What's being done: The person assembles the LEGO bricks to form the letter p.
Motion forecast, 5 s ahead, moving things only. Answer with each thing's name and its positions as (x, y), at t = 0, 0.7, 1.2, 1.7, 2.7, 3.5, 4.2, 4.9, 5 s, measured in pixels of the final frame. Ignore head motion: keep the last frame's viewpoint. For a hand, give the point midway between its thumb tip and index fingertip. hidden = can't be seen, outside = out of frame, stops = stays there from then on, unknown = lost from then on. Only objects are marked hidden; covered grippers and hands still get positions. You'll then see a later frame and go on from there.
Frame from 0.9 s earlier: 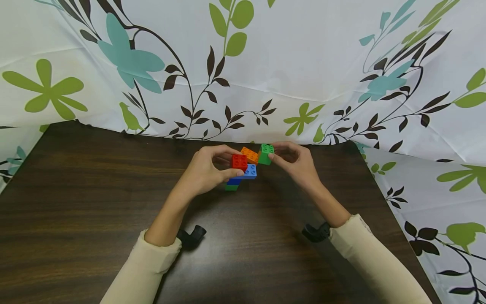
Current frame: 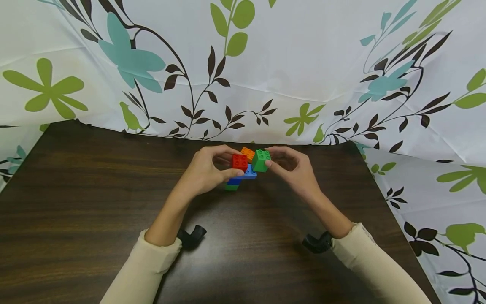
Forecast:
right hand: (265, 156) (263, 163) (262, 165) (261, 164) (264, 157) (260, 158) (256, 159) (259, 157) (259, 156)

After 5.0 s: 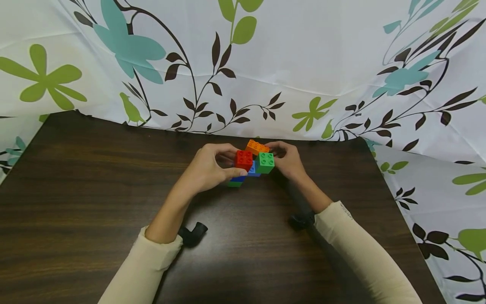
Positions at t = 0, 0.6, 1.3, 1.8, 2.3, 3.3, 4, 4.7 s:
orange rectangular LEGO brick: (257, 148) (264, 142) (268, 138) (267, 140) (260, 148) (256, 154) stops
right hand: (264, 152) (270, 144) (275, 139) (274, 141) (267, 148) (262, 155) stops

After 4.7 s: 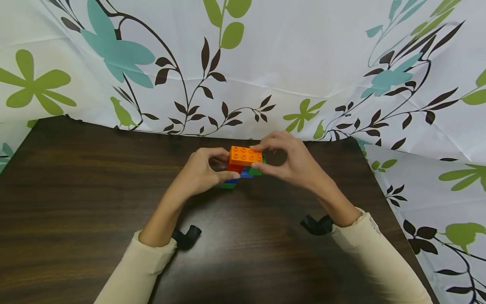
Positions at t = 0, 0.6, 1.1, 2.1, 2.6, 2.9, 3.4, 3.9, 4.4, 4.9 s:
green square LEGO brick: (256, 171) (256, 172) (256, 171) (258, 170) (259, 168) (258, 164) (252, 153) (249, 149) (246, 152) (243, 155)
orange rectangular LEGO brick: (245, 156) (246, 156) (245, 157) (246, 156) (246, 156) (245, 152) (239, 138) (238, 135) (234, 139) (231, 144)
left hand: (234, 168) (235, 169) (234, 169) (233, 170) (233, 171) (230, 170) (224, 162) (224, 160) (222, 164) (220, 169)
right hand: (251, 159) (246, 156) (245, 157) (255, 157) (260, 163) (260, 159) (258, 152) (253, 154) (250, 158) (246, 162)

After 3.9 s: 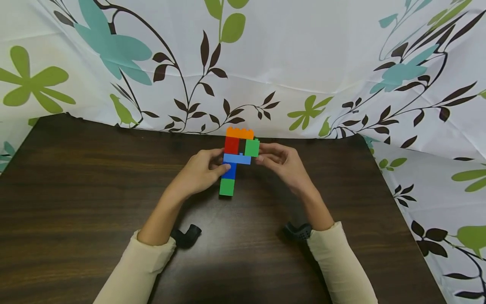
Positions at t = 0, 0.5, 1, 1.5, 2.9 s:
green square LEGO brick: (252, 148) (249, 150) (246, 154) stops
orange rectangular LEGO brick: (240, 133) (236, 137) (234, 142) stops
left hand: (226, 159) (224, 163) (222, 168) (222, 171) (221, 164)
right hand: (256, 152) (253, 157) (249, 160) stops

